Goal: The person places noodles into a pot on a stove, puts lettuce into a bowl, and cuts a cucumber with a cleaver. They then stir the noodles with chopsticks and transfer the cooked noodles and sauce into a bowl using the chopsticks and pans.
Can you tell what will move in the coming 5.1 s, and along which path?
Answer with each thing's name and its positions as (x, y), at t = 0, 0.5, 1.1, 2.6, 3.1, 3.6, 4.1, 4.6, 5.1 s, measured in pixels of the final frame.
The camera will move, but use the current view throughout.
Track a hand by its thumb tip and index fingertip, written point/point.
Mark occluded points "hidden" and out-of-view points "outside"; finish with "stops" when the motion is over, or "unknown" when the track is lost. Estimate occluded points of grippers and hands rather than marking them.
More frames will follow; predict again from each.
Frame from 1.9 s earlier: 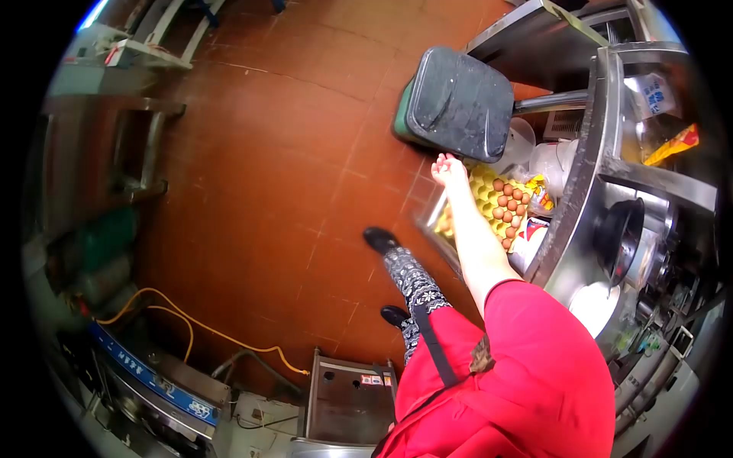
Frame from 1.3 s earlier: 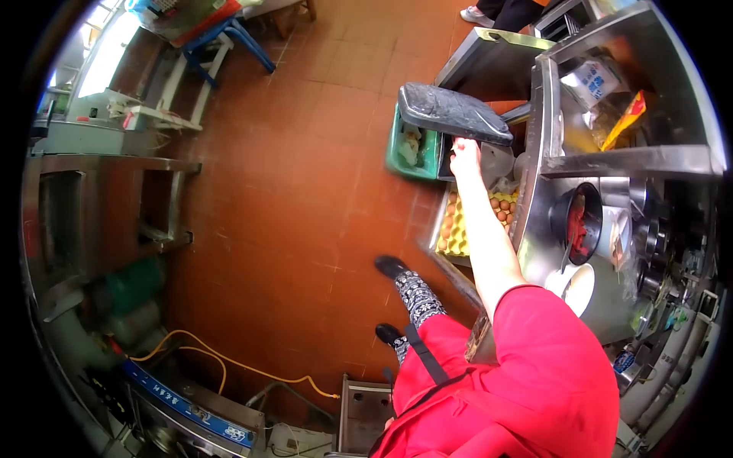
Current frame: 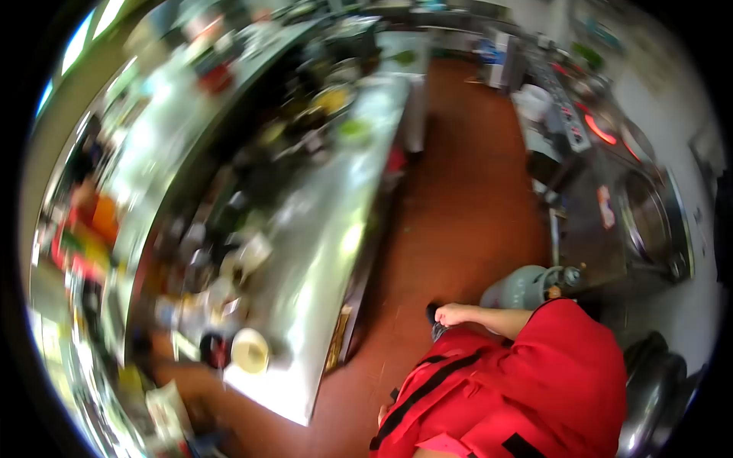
left hand: (394, 400)/(393, 397) (443, 234)/(441, 235) (507, 64)/(510, 71) (531, 28)/(535, 34) (498, 27)/(497, 31) (484, 29)/(481, 31) (457, 47)/(453, 50) (437, 48)/(433, 52) (334, 153)/(324, 166)
right hand: (443, 325)/(438, 323) (517, 235)/(513, 231) (529, 154)/(528, 154) (522, 57)/(520, 58) (497, 48)/(495, 49) (479, 53)/(477, 55) (420, 43)/(413, 41) (401, 60)/(399, 60) (394, 65)/(394, 65)

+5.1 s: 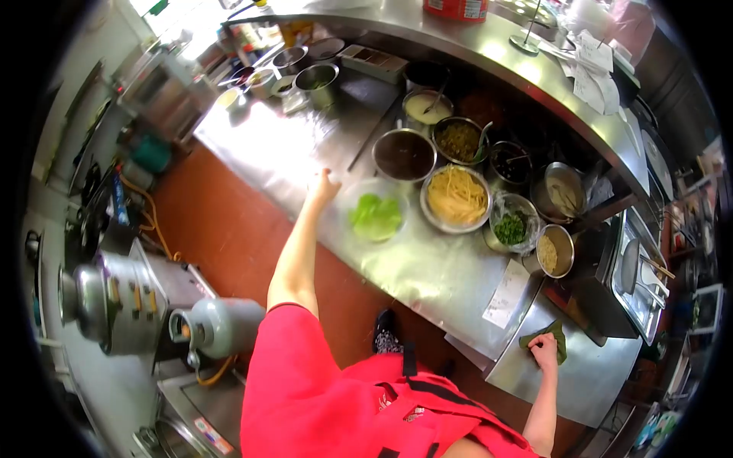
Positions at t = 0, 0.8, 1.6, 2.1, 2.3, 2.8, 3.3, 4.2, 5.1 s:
long black chopsticks: (373, 132) (374, 120) (560, 434) outside outside hidden outside outside outside
left hand: (339, 184)/(327, 169) (344, 162)/(341, 159) (470, 450)/(476, 448) outside outside outside outside outside outside
right hand: (534, 347)/(532, 346) (536, 337)/(536, 338) (537, 439)/(544, 404) outside outside outside outside outside outside

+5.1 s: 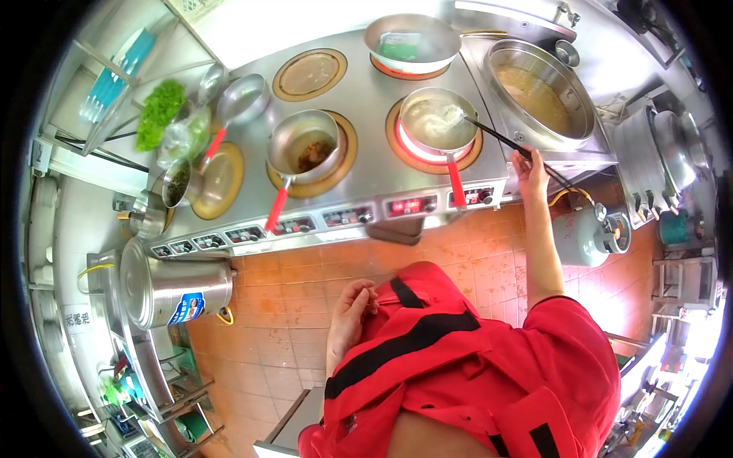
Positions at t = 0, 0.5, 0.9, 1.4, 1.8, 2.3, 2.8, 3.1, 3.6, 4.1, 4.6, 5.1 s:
long black chopsticks: (518, 149) (493, 143) (512, 137) (510, 144) (502, 148) (533, 137) (537, 146) (532, 120) (502, 108) hidden hidden hidden
left hand: (365, 292)/(370, 285) (365, 296)/(371, 289) (366, 296)/(372, 289) (366, 296)/(372, 289) (373, 288)/(380, 281) (379, 283)/(385, 275) (383, 279)/(390, 272) (387, 277)/(393, 272) (381, 290)/(385, 285) (303, 329)/(310, 325) (238, 450)/(239, 445) outside
right hand: (535, 151)/(526, 147) (493, 135)/(485, 134) (511, 128)/(505, 130) (525, 144)/(517, 143) (501, 140)/(492, 137) (543, 129)/(534, 129) (544, 139)/(536, 138) (568, 152)/(565, 152) (527, 126)/(514, 124) (510, 170)/(505, 169) (253, 302)/(256, 305) (188, 363)/(187, 361)

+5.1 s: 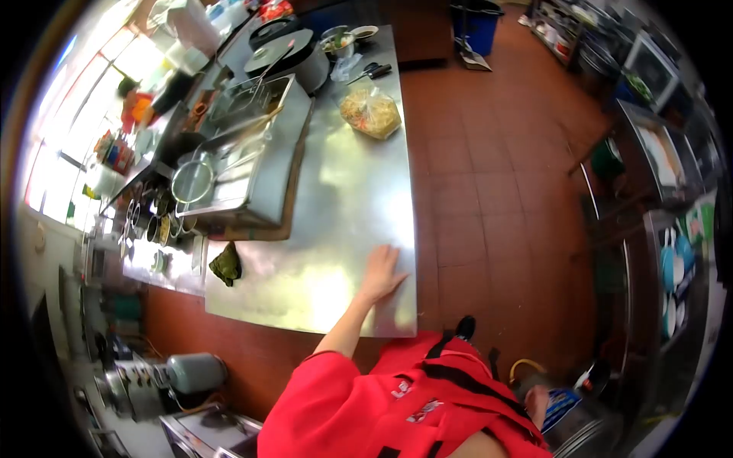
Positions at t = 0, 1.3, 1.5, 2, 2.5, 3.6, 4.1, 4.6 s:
clear bag of yellow noodles: (370, 112) (370, 115) (375, 89) (375, 51) (377, 17) outside outside outside
left hand: (405, 272)/(397, 251) (357, 115)/(353, 119) (361, 84)/(358, 91) (358, 46)/(354, 53) (363, 15)/(359, 22) outside outside outside
right hand: (532, 388)/(532, 392) (482, 79)/(485, 82) (427, 23)/(431, 25) outside outside outside outside outside

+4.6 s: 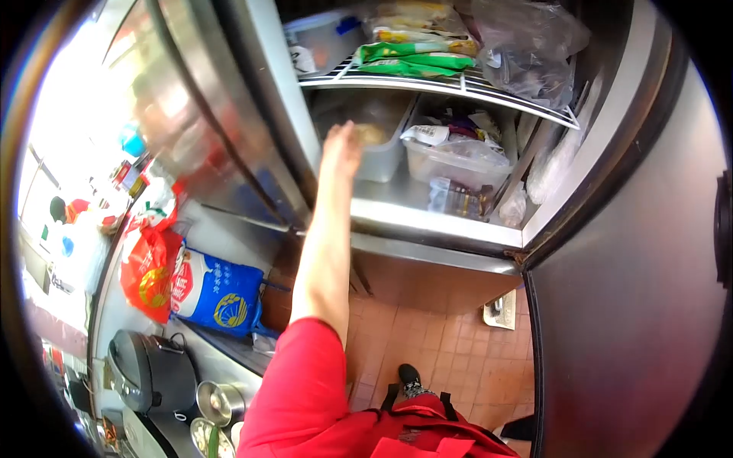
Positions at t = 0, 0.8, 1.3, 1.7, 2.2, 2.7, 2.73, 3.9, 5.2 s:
steel refrigerator door: (630, 292) outside hidden hidden hidden hidden hidden hidden hidden
cucumber: (213, 445) (213, 445) (213, 445) (213, 445) (213, 447) (212, 441) (210, 446) outside outside
left hand: (348, 123)/(347, 123) outside outside outside outside outside outside outside outside
right hand: (598, 393)/(598, 383) (275, 434)/(270, 411) outside outside (215, 446)/(207, 441) (213, 437)/(202, 433) (209, 441)/(198, 437) outside outside

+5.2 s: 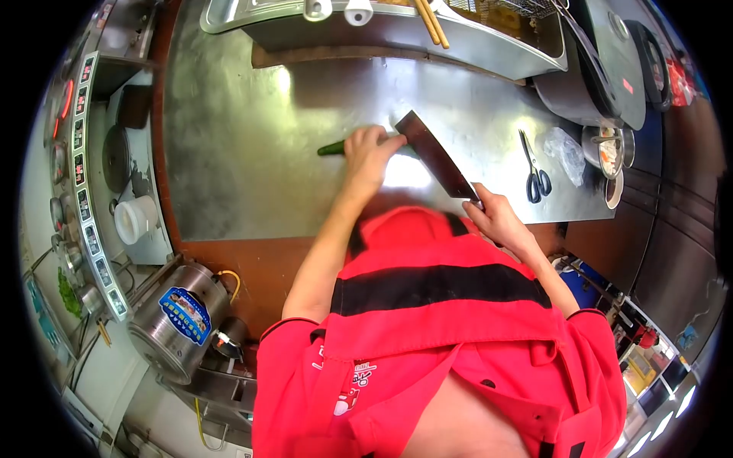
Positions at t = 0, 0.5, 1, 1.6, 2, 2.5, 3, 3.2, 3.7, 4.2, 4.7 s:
cucumber: (360, 145) (333, 115) (337, 123) (337, 123) (337, 123) (331, 116) (323, 128) (324, 128) (321, 128) (313, 127) (310, 140)
cleaver with dark handle: (436, 157) (525, 176) (570, 255) (584, 298) (573, 238) (461, 124) (387, 121) (389, 122) (373, 111) (363, 116) (466, 128)
left hand: (391, 151)/(402, 142) (366, 121)/(380, 99) (549, 314)/(583, 285) (595, 189)/(592, 219) (576, 224)/(579, 247) (353, 119)/(357, 104) (349, 125)/(352, 116) (354, 127)/(357, 114) (351, 129)/(353, 117) (348, 130)/(348, 118) (325, 145)/(329, 124)
right hand: (468, 204)/(467, 190) (534, 223)/(528, 213) (549, 299)/(547, 289) (562, 337)/(562, 326) (561, 279)/(559, 270) (483, 175)/(477, 169) (428, 165)/(426, 157) (432, 166)/(429, 158) (413, 148)/(415, 148) (402, 151)/(398, 138) (489, 178)/(487, 161)

